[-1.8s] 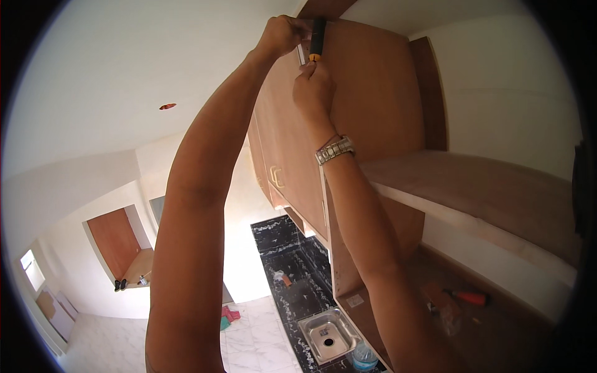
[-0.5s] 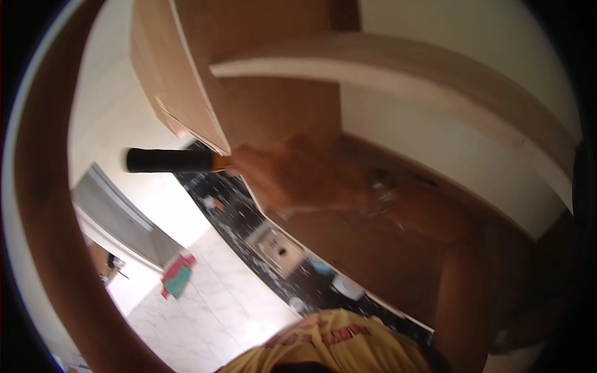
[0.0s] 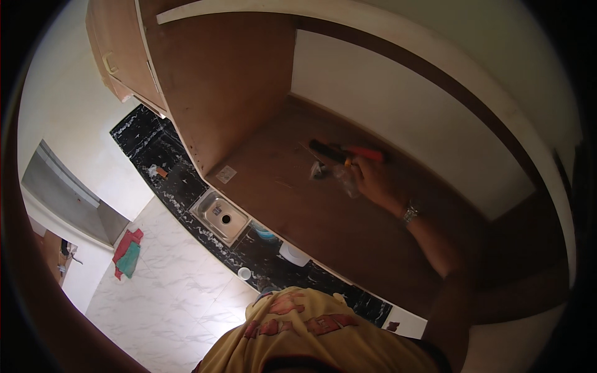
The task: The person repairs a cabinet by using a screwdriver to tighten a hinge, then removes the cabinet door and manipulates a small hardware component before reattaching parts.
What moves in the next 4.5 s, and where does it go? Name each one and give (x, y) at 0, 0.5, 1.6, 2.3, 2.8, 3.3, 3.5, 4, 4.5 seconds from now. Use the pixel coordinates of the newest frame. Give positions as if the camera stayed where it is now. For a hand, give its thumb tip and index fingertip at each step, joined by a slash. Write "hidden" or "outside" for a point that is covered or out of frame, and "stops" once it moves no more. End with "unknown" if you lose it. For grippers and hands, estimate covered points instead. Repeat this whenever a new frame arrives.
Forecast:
screwdriver with black and orange handle: (340, 157) (341, 155) (362, 139) stops
right hand: (354, 168)/(354, 164) (355, 151)/(351, 138) unknown

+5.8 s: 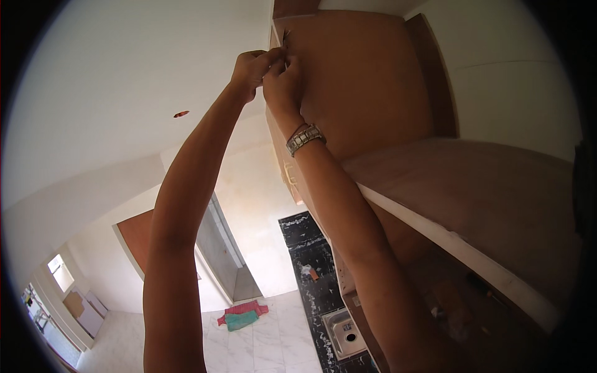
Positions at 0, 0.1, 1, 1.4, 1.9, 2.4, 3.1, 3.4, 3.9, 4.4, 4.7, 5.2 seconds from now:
chisel with red and black handle: (282, 62) (283, 60) (278, 55) (277, 64) (285, 63) (283, 60) (278, 63) (282, 62) (296, 54) (267, 69) (273, 66) (278, 62)
left hand: (281, 56)/(282, 57) (283, 48)/(282, 57) (281, 11)/(280, 4) (245, 43)/(251, 38) (279, 48)/(285, 56) (283, 47)/(284, 61) (282, 43)/(280, 54) (288, 47)/(282, 53) (284, 46)/(287, 64) (278, 55)/(271, 70) (282, 54)/(279, 67) (283, 52)/(285, 63)
right hand: (279, 59)/(280, 57) (279, 57)/(282, 54) (274, 58)/(277, 55) (274, 71)/(280, 60) (279, 70)/(287, 55) (274, 76)/(288, 62) (278, 74)/(289, 61) (286, 71)/(295, 60) (288, 54)/(296, 53) (267, 63)/(263, 75) (269, 60)/(268, 69) (267, 63)/(274, 64)

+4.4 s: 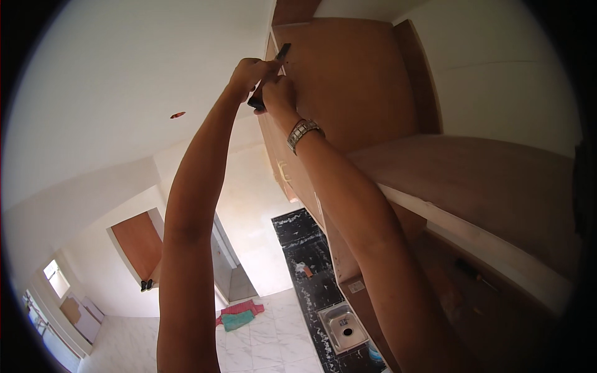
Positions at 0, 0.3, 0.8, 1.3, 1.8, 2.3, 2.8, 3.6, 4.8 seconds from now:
chisel with red and black handle: (271, 74) (276, 70) (280, 67) (258, 90) (279, 71) (248, 211) (349, 296) (358, 321) (356, 330)
left hand: (281, 61)/(274, 74) (285, 60)/(282, 72) (285, 58)/(287, 68) (268, 75)/(272, 86) (280, 62)/(279, 76) (228, 202)/(240, 205) (301, 343)/(303, 339) (347, 325)/(350, 320) (346, 337)/(351, 330)
right hand: (271, 68)/(267, 79) (273, 65)/(271, 73) (271, 68)/(277, 68) (260, 90)/(265, 94) (272, 70)/(275, 77) (238, 200)/(235, 193) (356, 299)/(346, 289) (360, 327)/(355, 306) (359, 335)/(349, 315)

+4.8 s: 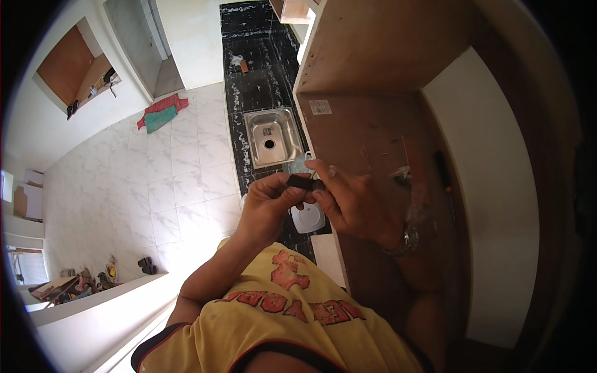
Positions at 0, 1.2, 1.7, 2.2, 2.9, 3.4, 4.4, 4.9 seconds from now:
chisel with red and black handle: (317, 186) (337, 180) (372, 167) (369, 168) (364, 170) (366, 166) stops
thin wooden stick: (311, 178) (329, 169) (365, 155) (360, 155) (356, 157) (358, 158) (357, 167) (358, 154)
left hand: (297, 190)/(305, 178) (316, 181)/(322, 173) (352, 164)/(360, 154) (348, 166)/(354, 159) (343, 167)/(350, 159) stops
right hand: (317, 194)/(312, 156) (337, 189)/(333, 150) (370, 175)/(372, 135) (370, 172)/(368, 137) (365, 174)/(361, 143) (368, 171)/(363, 145) (366, 172)/(360, 142) (370, 172)/(368, 133)

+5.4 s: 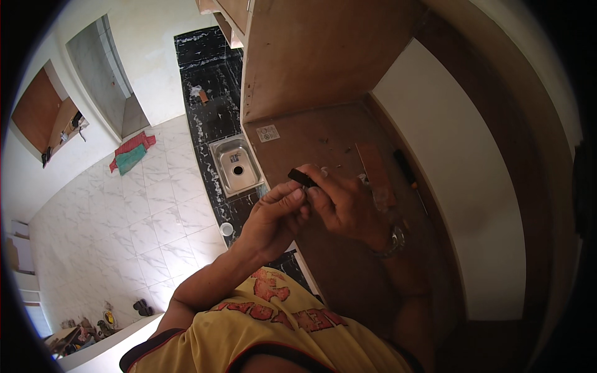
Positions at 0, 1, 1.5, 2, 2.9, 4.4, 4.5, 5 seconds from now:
thin wooden stick: (303, 188) (303, 180) (303, 180) (305, 178) (303, 185) (305, 173) (301, 173) (299, 174)
left hand: (293, 192)/(297, 186) (293, 187)/(301, 179) (293, 188)/(302, 178) (294, 185)/(299, 179) (293, 191)/(298, 182) (290, 185)/(298, 179) (289, 184)/(298, 178) (285, 186)/(294, 170)

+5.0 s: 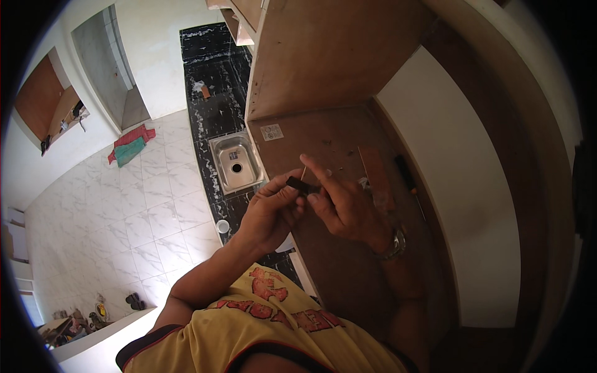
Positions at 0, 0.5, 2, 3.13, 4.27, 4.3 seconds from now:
thin wooden stick: (302, 175) (305, 180) (307, 180) (305, 182) (305, 188) (306, 180)
right hand: (314, 196)/(308, 154) (312, 197)/(307, 164) stops

